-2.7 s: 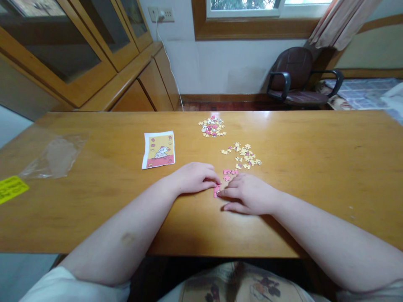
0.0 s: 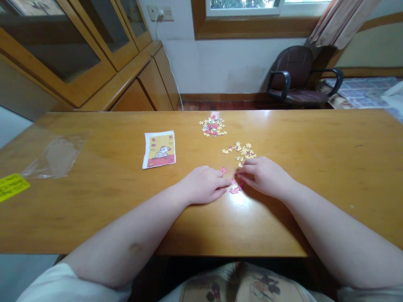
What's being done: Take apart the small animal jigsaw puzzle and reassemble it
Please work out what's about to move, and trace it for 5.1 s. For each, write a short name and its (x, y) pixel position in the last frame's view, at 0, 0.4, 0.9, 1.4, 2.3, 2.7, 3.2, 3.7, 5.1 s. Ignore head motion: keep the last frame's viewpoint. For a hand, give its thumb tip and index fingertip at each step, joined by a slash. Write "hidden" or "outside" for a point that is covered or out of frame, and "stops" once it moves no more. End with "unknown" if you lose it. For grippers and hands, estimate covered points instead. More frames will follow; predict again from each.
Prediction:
left hand: (226, 189)/(228, 187) (227, 190)/(228, 186) (230, 193)/(233, 189) (230, 195)/(234, 189) (228, 197)/(235, 189) (227, 186)/(229, 182) (222, 177)/(224, 172) (228, 192)/(233, 183) (227, 193)/(233, 184)
right hand: (238, 176)/(237, 177) (242, 188)/(238, 189) (238, 174)/(234, 173) (236, 178)/(232, 179) (243, 165)/(242, 168) (243, 170)/(239, 172) (240, 174)/(239, 175) (237, 172)/(236, 174) (238, 178)/(233, 178)

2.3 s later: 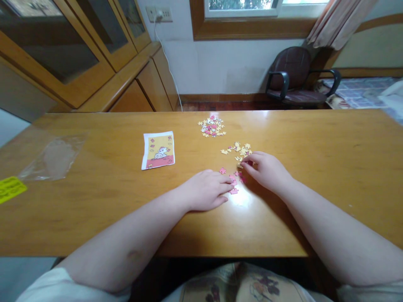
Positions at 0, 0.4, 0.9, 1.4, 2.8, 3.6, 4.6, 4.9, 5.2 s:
pink jigsaw piece: (223, 171) (223, 171) (224, 171) (224, 171) (224, 171) (224, 172) (214, 175) stops
pink jigsaw edge piece: hidden hidden hidden hidden hidden hidden (223, 180) (222, 186) (220, 188)
left hand: (228, 198)/(234, 190) (227, 187)/(228, 182) (221, 177)/(223, 173) (228, 192)/(233, 184) (227, 193)/(232, 184) (220, 176)/(223, 175) (214, 176)/(213, 176) stops
right hand: (242, 165)/(241, 168) (242, 171)/(238, 172) (239, 174)/(238, 175) (237, 172)/(235, 175) (237, 179)/(232, 178) (229, 178)/(230, 176) (226, 183)/(224, 182) (224, 187)/(225, 186) (222, 190)/(222, 188)

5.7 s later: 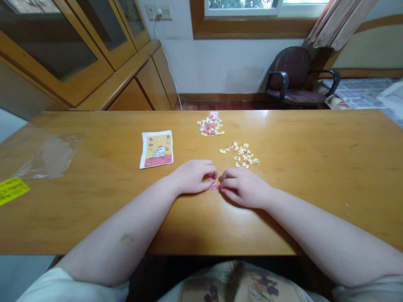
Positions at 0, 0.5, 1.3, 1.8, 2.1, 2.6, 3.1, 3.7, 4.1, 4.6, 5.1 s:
pink jigsaw piece: hidden hidden hidden (243, 177) (243, 178) (243, 179) (240, 175) (234, 179) (231, 182) (229, 182) hidden
left hand: (213, 180)/(214, 180) (216, 188)/(216, 188) (218, 185)/(217, 183) (218, 184)/(217, 183) (218, 184)/(217, 183) (218, 184)/(217, 184) (217, 183)/(218, 183) (220, 187)/(223, 186) (221, 188)/(226, 186) (221, 189)/(226, 187) (220, 185)/(223, 184)
right hand: (223, 189)/(221, 190) (246, 179)/(243, 179) (235, 181)/(237, 182) (245, 179)/(243, 179) (244, 178)/(244, 178) (245, 179)/(248, 182) (245, 178)/(248, 178) (233, 184)/(238, 183) (237, 186)/(243, 189) (236, 187)/(235, 188) (235, 188)/(234, 189)

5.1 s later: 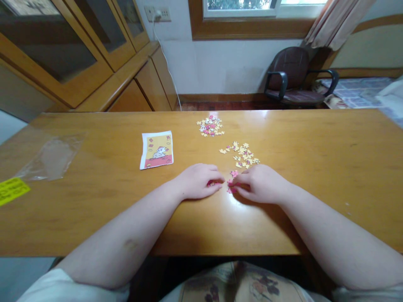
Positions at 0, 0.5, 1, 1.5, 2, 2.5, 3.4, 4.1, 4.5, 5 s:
pink jigsaw border section: (213, 185) (213, 183) (214, 184) (215, 185) (217, 186) (220, 185) stops
pink jigsaw edge piece: (230, 191) (226, 195) (223, 189) (222, 185) (223, 185) (224, 185) hidden hidden hidden hidden
left hand: (220, 186)/(223, 185) (216, 184)/(216, 185) (218, 186)/(218, 183) (219, 187)/(218, 185) (218, 189)/(219, 191) (218, 188)/(219, 190) (218, 188)/(222, 189) (212, 178)/(215, 181) (217, 187)/(208, 170) (214, 187)/(208, 174)
right hand: (235, 188)/(235, 189) (229, 196)/(229, 197) (227, 190)/(229, 188) (225, 186)/(227, 184) (231, 186)/(231, 187) (234, 185)/(238, 190) (236, 178)/(241, 185) (234, 185)/(237, 191) (246, 164)/(248, 167) (238, 185)/(236, 174)

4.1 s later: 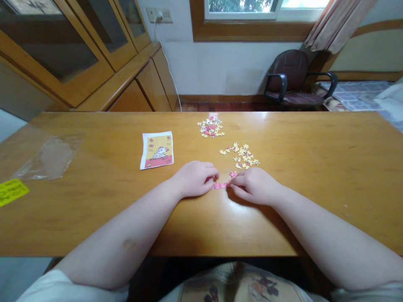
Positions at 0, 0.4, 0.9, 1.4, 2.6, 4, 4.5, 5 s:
pink jigsaw border section: (220, 185) (223, 184) (222, 185) (222, 195) stops
yellow jigsaw piece: hidden hidden hidden hidden (221, 168) (232, 170) stops
left hand: (212, 179)/(215, 181) (217, 188)/(208, 170) (214, 188)/(208, 175) (215, 196)/(210, 186) (216, 175)/(220, 166) (220, 173)/(226, 162) (217, 166)/(222, 160) (213, 157)/(214, 153)
right hand: (234, 186)/(237, 192) (246, 166)/(248, 168) (238, 186)/(236, 175) (237, 194)/(242, 187) (230, 173)/(225, 171) (257, 160)/(254, 157) (254, 149)/(248, 149) (249, 149)/(244, 147)

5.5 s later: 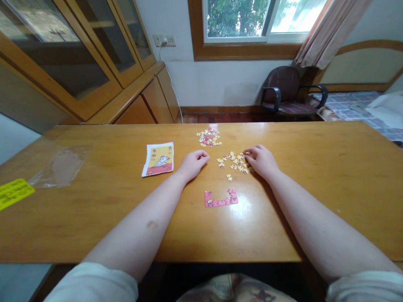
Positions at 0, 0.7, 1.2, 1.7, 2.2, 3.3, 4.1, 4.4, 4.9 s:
yellow jigsaw piece: hidden hidden hidden hidden hidden hidden (227, 165) (223, 170) (203, 164)
left hand: (209, 159)/(207, 162) (214, 168)/(217, 164) (219, 173)/(222, 166) (220, 174)/(225, 166) (222, 175)/(224, 167) (221, 171)/(224, 166) (221, 172)/(223, 167) (219, 171)/(220, 170) (200, 164)/(203, 164)
right hand: (246, 156)/(242, 153) (248, 158)/(246, 157) (231, 169)/(230, 170) (226, 168)/(226, 167) (230, 171)/(227, 174) (234, 161)/(230, 158) (231, 165)/(229, 164) (224, 172)/(226, 170) (239, 159)/(238, 157)

